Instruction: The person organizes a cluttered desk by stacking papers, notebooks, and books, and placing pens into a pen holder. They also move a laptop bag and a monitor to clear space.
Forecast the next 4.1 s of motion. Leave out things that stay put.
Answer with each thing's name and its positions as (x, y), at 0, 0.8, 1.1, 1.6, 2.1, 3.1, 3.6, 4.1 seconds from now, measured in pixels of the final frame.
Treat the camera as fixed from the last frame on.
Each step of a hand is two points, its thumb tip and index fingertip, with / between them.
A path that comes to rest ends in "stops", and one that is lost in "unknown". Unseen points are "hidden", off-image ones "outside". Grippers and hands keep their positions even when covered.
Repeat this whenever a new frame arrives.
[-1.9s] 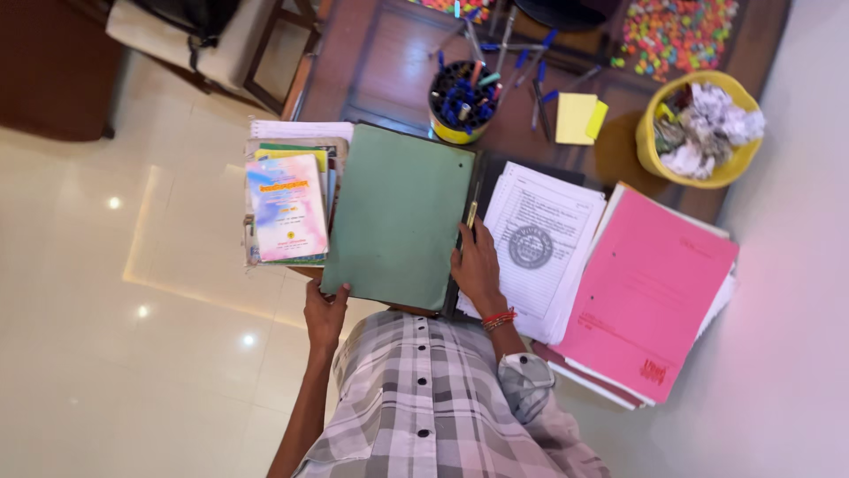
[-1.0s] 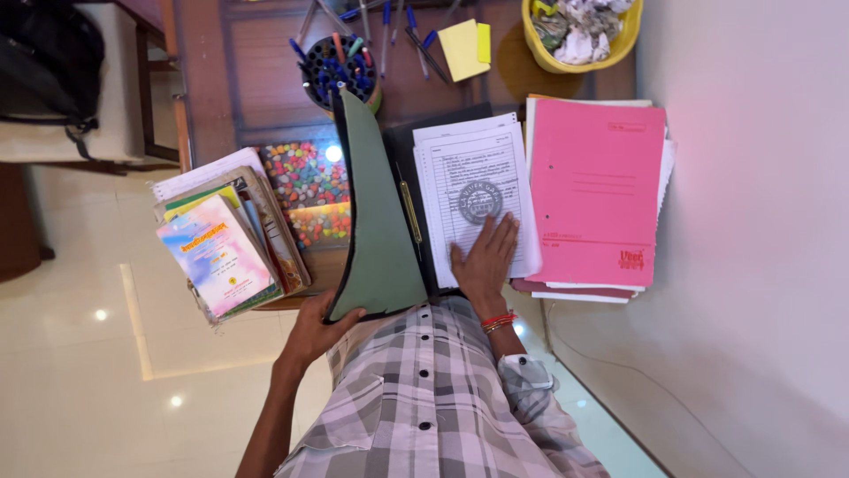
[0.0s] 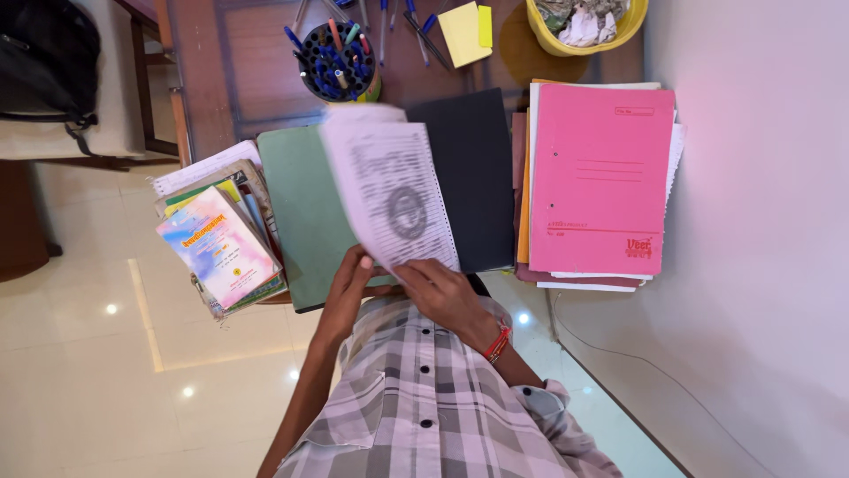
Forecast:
file folder with white cover and green and black inside: (444, 193) (444, 193) (444, 193) (444, 193) (444, 193) (444, 193) (381, 205) (418, 181)
stack of printed papers: (394, 193) (345, 219) (352, 216) (349, 218) (367, 250) (349, 216) (351, 219) (450, 264)
left hand: (369, 259)/(373, 245) (296, 269)/(290, 261) (327, 267)/(313, 254) (329, 274)/(327, 263) (337, 286)/(330, 270) (321, 292)/(292, 276) (319, 284)/(303, 271) (447, 281)/(437, 226)
right hand: (409, 281)/(399, 263) (434, 265)/(450, 229) (432, 253)/(432, 222) (402, 254)/(420, 203) (395, 256)/(402, 237) (406, 257)/(412, 222) (410, 249)/(418, 220) (476, 220)/(459, 204)

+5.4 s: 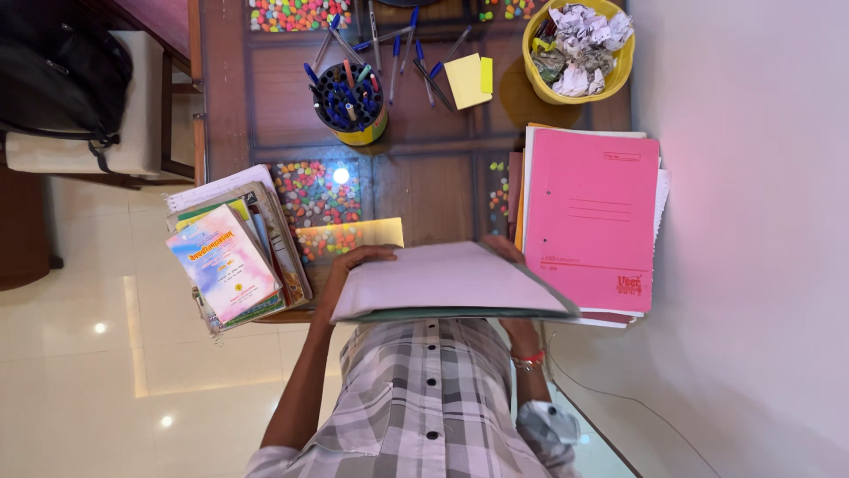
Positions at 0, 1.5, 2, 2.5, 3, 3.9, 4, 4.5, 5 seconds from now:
file folder with white cover and green and black inside: (448, 281) (583, 232) (569, 233) (566, 229) (560, 240) (568, 232) stops
black and yellow pen holder: (350, 102) (350, 102) (350, 102) (350, 102) (350, 102) (308, 115) (314, 117) (353, 205) (375, 215)
left hand: (385, 280)/(388, 254) (529, 253)/(503, 227) (529, 250)/(510, 237) (521, 260)/(513, 245) (458, 263)/(459, 255) (376, 264)/(381, 265) (377, 265)/(380, 266) (374, 259)/(380, 262) (370, 259)/(376, 261)
right hand: (491, 272)/(499, 241) (612, 269)/(637, 265) (592, 267)/(628, 270) (600, 258)/(646, 248) (469, 242)/(490, 204) (301, 146)/(300, 94) (310, 145)/(307, 103) (346, 231)/(346, 200) (373, 247)/(371, 212)

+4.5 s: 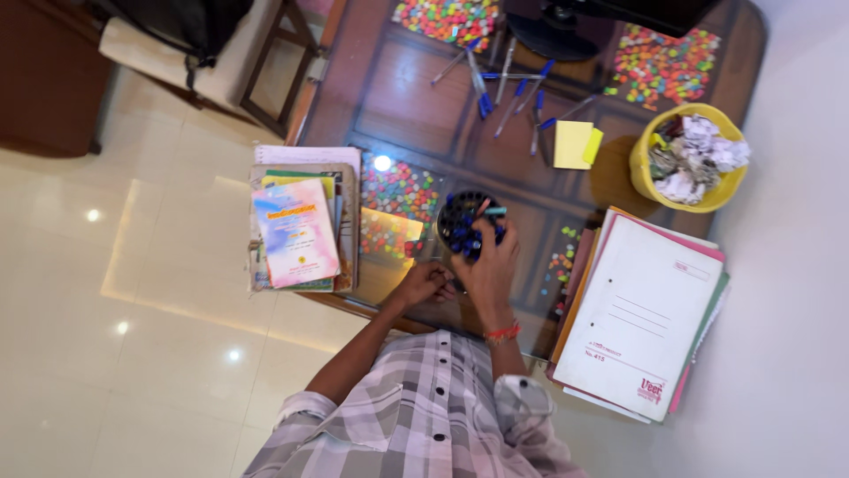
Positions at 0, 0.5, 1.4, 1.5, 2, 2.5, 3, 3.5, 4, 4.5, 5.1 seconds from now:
black and yellow pen holder: (470, 226) (480, 242) stops
yellow sticky note pads: (576, 145) (576, 145) (572, 146) (565, 160) (545, 218) (548, 221) (559, 225) stops
yellow bin of crumpled paper: (690, 158) (690, 158) (690, 158) (690, 158) (690, 158) (690, 158) (690, 158) (684, 164) (508, 123) (420, 159) (422, 157)
right hand: (459, 250)/(476, 223) (478, 274)/(494, 243) (549, 174)/(565, 148) (541, 189)/(557, 166) (538, 247)/(542, 239) (533, 251)/(538, 241) (634, 207)/(669, 184) (649, 201)/(655, 198) (517, 187)/(519, 179) (467, 194)/(457, 185) (533, 167)/(540, 172)

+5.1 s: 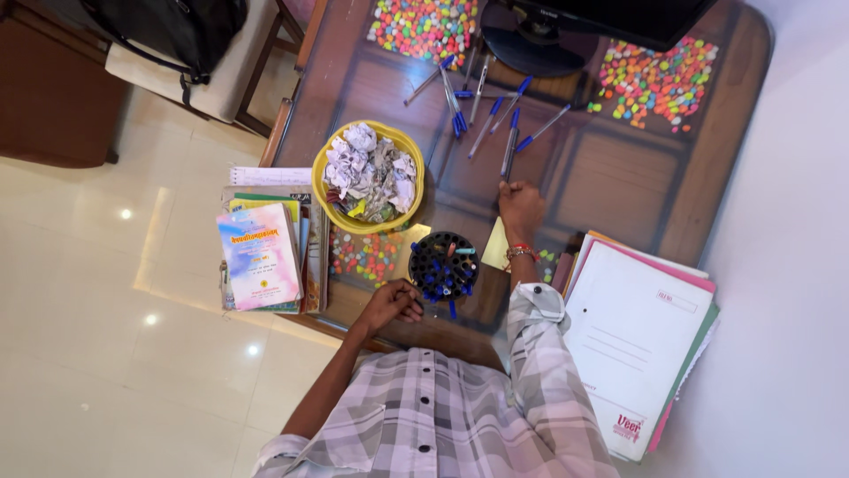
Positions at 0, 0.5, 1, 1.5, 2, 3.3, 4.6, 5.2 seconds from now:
dark pen: (509, 153) (468, 217) (451, 255) hidden hidden hidden hidden hidden
blue-capped clear pen: (543, 129) (543, 129) (543, 129) (543, 129) (543, 129) (515, 224) (470, 271) (457, 275)
left hand: (410, 292)/(416, 295) (395, 272)/(402, 272) (435, 255)/(436, 242) (419, 255)/(414, 242) (424, 266)/(420, 244) (441, 274)/(448, 267) (417, 285)/(427, 273) (416, 286)/(427, 275)
right hand: (503, 183)/(511, 188) (475, 239)/(479, 236) (459, 261)/(463, 252) (481, 261)/(484, 253) (485, 242)/(486, 236) (510, 222)/(513, 214) (475, 272)/(474, 261) (458, 278)/(462, 268)

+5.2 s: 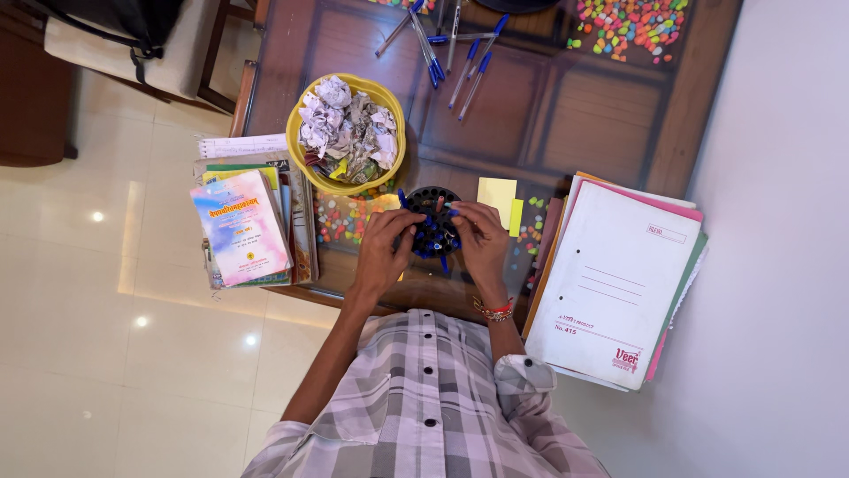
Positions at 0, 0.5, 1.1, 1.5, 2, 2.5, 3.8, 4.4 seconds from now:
blue-capped clear pen: (475, 86) (475, 86) (467, 119) (443, 170) (435, 176) (440, 181) hidden hidden
blue-capped clear pen: (464, 74) (464, 74) (464, 74) (464, 74) (464, 74) (464, 74) (481, 30) (489, 130)
blue-capped clear pen: (488, 46) (488, 46) (488, 46) (488, 46) (488, 46) (488, 46) (488, 26) (495, 131)
left hand: (410, 229)/(420, 216) (407, 228)/(417, 217) (405, 228)/(415, 218) (426, 180)/(420, 144) (436, 180)/(433, 161) (442, 188)/(438, 170) (435, 197)/(435, 176) (421, 196)/(424, 175)
right hand: (452, 217)/(455, 207) (474, 153)/(476, 156) (463, 152)/(470, 155) (451, 196)/(455, 188) (459, 188)/(456, 179) (460, 181)/(456, 173) (464, 52)/(475, 67) (477, 159)/(485, 161)

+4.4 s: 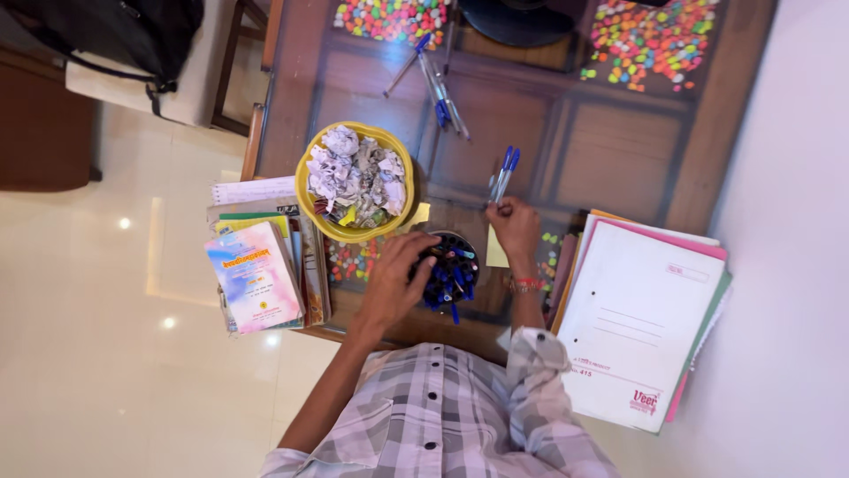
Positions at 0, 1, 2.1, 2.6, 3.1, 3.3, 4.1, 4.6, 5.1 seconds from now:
blue-capped clear pen: (501, 175) (428, 250) (441, 260) (443, 260) hidden hidden hidden hidden hidden
blue-capped clear pen: (508, 177) (483, 254) (467, 260) (456, 263) hidden hidden hidden hidden hidden
silver-gray pen: (454, 109) (454, 109) (454, 109) (454, 109) (454, 109) (454, 109) (481, 189) (495, 210) (472, 318)
left hand: (430, 260)/(433, 238) (434, 254)/(433, 237) (427, 255)/(428, 240) (430, 258)/(432, 234) (430, 250)/(430, 234) (425, 253)/(425, 238) (418, 260)/(422, 250) (424, 274)/(426, 259) (413, 288)/(414, 270)
right hand: (489, 203)/(498, 204) (470, 251)/(474, 235) (458, 253)/(457, 242) (458, 253)/(458, 241) (443, 245)/(449, 226) (472, 165)/(474, 163) (484, 215)/(493, 210) (502, 238)/(508, 229) (506, 299)/(511, 278)

